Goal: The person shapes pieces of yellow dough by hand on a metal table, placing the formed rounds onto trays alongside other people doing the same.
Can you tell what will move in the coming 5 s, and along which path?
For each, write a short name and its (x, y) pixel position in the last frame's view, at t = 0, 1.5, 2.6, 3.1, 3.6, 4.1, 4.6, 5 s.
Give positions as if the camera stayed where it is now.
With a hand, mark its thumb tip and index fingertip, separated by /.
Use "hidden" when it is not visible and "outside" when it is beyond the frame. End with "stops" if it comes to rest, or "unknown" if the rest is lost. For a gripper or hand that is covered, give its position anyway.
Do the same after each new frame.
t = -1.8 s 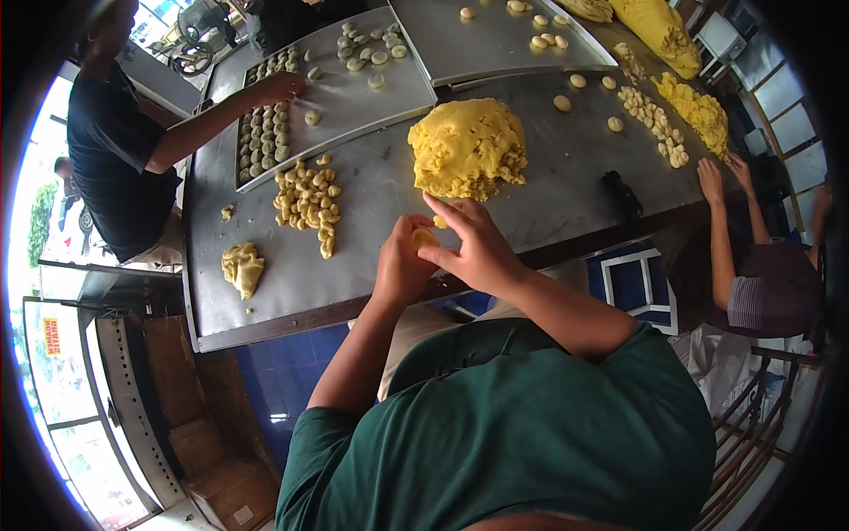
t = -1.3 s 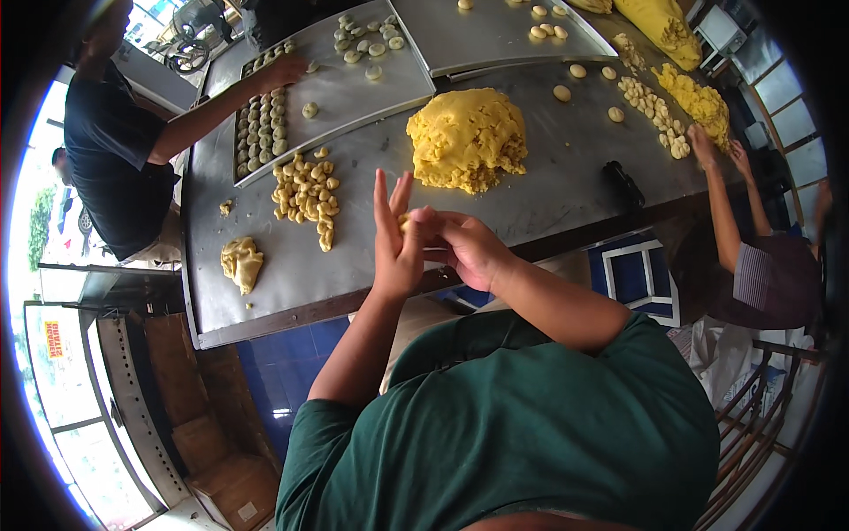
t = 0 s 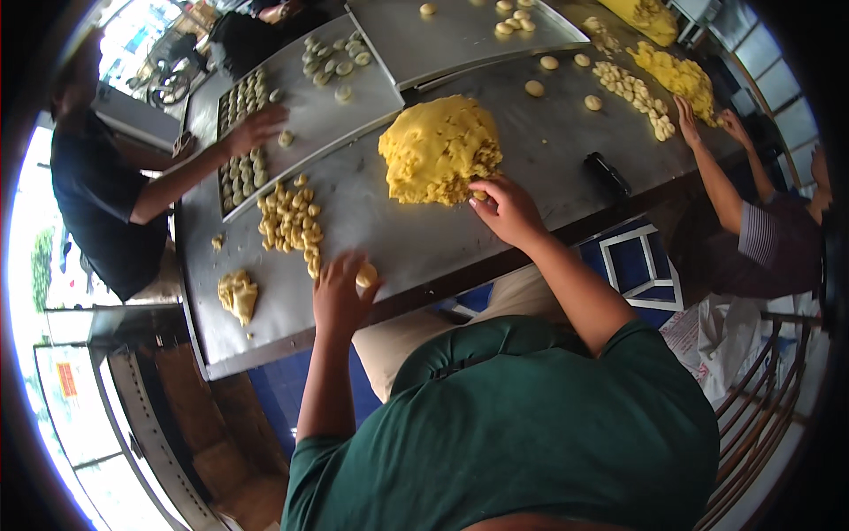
pale dough wrapper: (366, 275) (373, 238) (322, 267) hidden hidden hidden (379, 249) (369, 257)
small yellow filling lump: (479, 194) hidden hidden hidden hidden (501, 211) (508, 194) (514, 181)
left hand: (372, 281)/(363, 254) (373, 245)/(370, 237) (327, 281)/(328, 261) (320, 268)/(316, 264) (318, 286)/(314, 274) (314, 306)/(315, 290) (383, 250)/(378, 241) (378, 246)/(372, 239)
right hand: (473, 203)/(474, 190) (509, 215)/(504, 199) (487, 202)/(480, 189) (533, 149)/(529, 133) (495, 187)/(492, 178) (509, 214)/(498, 199) (515, 192)/(513, 178) (505, 193)/(499, 179)

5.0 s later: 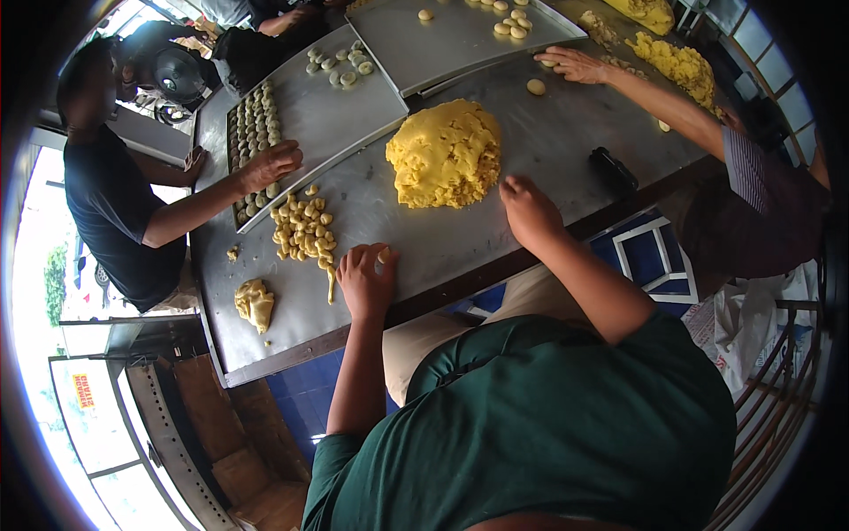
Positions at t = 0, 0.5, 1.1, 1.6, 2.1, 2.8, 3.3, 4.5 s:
pale dough wrapper: (379, 264) (370, 259) (371, 261) (372, 262) (430, 245) (422, 260) (416, 271) hidden
small yellow filling lump: (518, 180) (524, 164) (525, 165) (515, 168) (469, 222) hidden hidden hidden
left hand: (387, 253)/(381, 247) (370, 262)/(368, 261) (374, 206)/(370, 213) (362, 263)/(350, 257) (391, 246)/(420, 237) (462, 281)/(448, 258) (443, 284)/(418, 257) (445, 272)/(434, 255)
right hand: (510, 193)/(503, 179) (517, 169)/(519, 145) (519, 177)/(521, 153) (511, 181)/(511, 156) (476, 235)/(476, 215) (451, 278)/(439, 268) (432, 278)/(420, 267) (429, 260)/(416, 212)

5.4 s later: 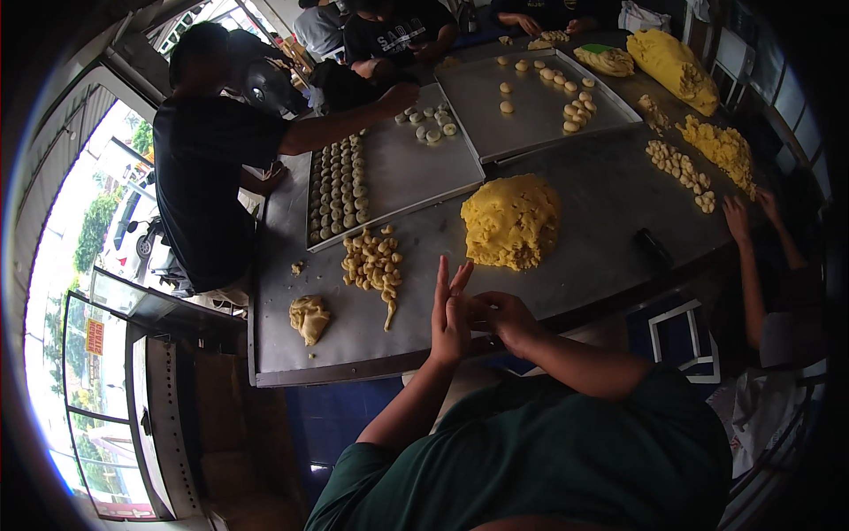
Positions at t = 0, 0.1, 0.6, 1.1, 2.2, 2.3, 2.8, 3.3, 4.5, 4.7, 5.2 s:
pale dough wrapper: hidden hidden hidden hidden (382, 312) (382, 314) (380, 323) (410, 313) hidden hidden hidden
left hand: (455, 289)/(436, 260) (454, 287)/(438, 266) (454, 283)/(431, 265) (460, 291)/(456, 276) (396, 312)/(379, 296) (394, 305)/(381, 293) (390, 318)/(382, 313) (420, 314)/(410, 307) (418, 313)/(409, 300) (420, 312)/(416, 302) (431, 310)/(427, 299)
right hand: (472, 304)/(466, 306) (471, 310)/(474, 307) (475, 318)/(475, 297) (556, 241)/(557, 233) (551, 270)/(552, 267) (550, 256)/(546, 243) (533, 268)/(530, 262) (543, 279)/(537, 269) (553, 271)/(551, 252) (557, 258)/(561, 231) (558, 277)/(554, 267)

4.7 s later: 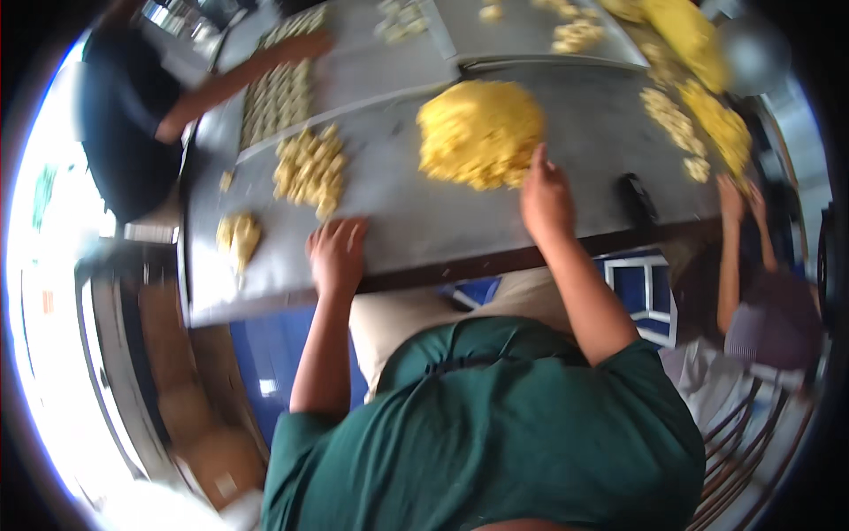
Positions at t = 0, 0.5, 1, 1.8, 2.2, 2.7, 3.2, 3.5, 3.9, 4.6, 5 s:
pale dough wrapper: hidden hidden (368, 220) hidden hidden (369, 222) (395, 221) (449, 216) hidden hidden hidden
small yellow filling lump: hidden hidden (534, 209) hidden hidden (529, 210) (537, 199) (465, 204) hidden hidden hidden
left hand: (362, 228)/(357, 217) (375, 227)/(370, 213) (370, 219)/(364, 210) (395, 167)/(387, 173) (399, 186)/(392, 187) (363, 218)/(358, 218) (378, 220)/(391, 215) (447, 222)/(452, 202) (466, 251)/(455, 228) (453, 267)/(442, 242) (444, 238)/(430, 216)
right hand: (527, 181)/(535, 151) (526, 201)/(523, 190) (535, 203)/(526, 186) (542, 187)/(536, 169) (541, 188)/(540, 176) (541, 214)/(533, 195) (536, 210)/(541, 190) (469, 220)/(471, 199) (462, 243)/(448, 235) (453, 262)/(440, 255) (443, 237)/(430, 226)

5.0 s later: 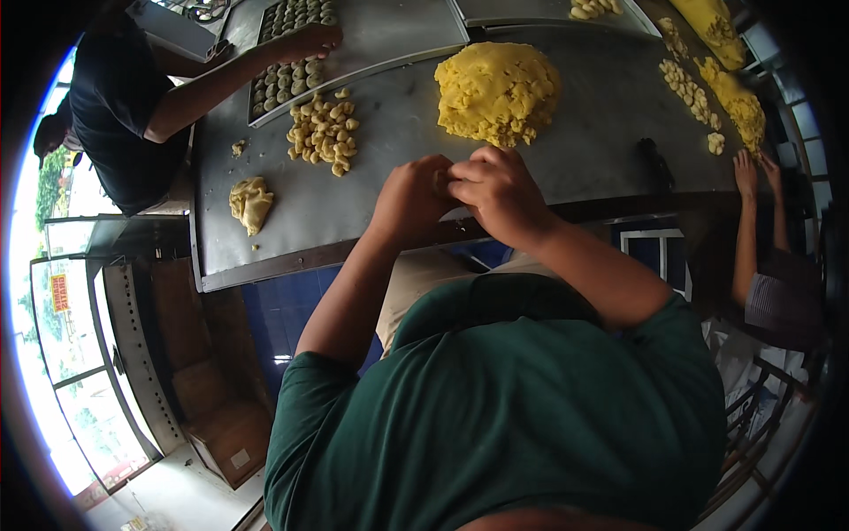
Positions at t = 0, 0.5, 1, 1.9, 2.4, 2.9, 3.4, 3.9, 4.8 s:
pale dough wrapper: hidden hidden hidden hidden (405, 197) (388, 202) hidden hidden hidden
left hand: (460, 195)/(446, 173) (463, 189)/(448, 160) (464, 189)/(458, 182) (410, 127)/(404, 110) (413, 164)/(408, 146) (399, 206)/(386, 184) (341, 169)/(317, 166) (340, 177)/(332, 171) (407, 181)/(404, 170)
right hand: (459, 192)/(446, 181) (456, 182)/(448, 174) (449, 185)/(443, 131) (443, 167)/(440, 149) (538, 133)/(548, 117) (529, 141)/(534, 126) (537, 122)/(542, 107) (517, 145)/(516, 130) (541, 149)/(533, 136)

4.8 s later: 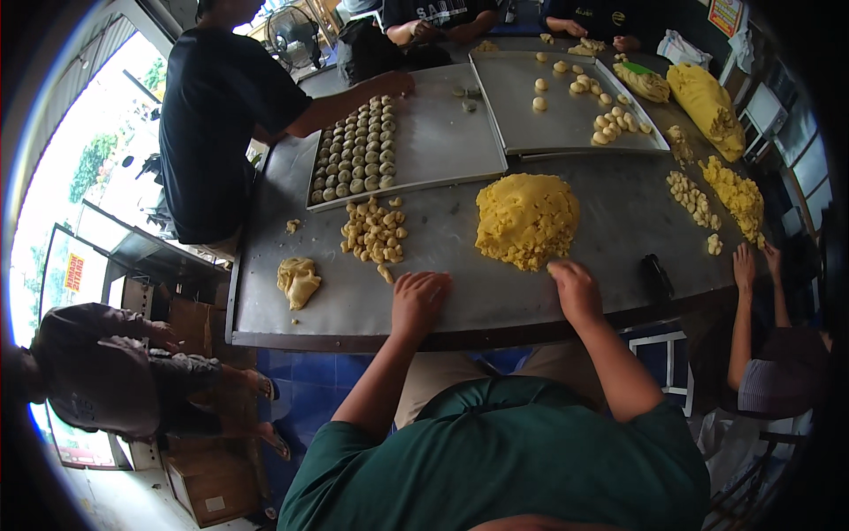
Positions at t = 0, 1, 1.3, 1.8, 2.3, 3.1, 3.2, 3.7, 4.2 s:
right hand: (561, 270)/(556, 258) (561, 279)/(556, 265) (556, 260)/(558, 245) (561, 265)/(557, 250) (564, 283)/(560, 268) (582, 266)/(583, 251) (570, 262)/(571, 245) (588, 275)/(585, 259) (549, 266)/(545, 257)

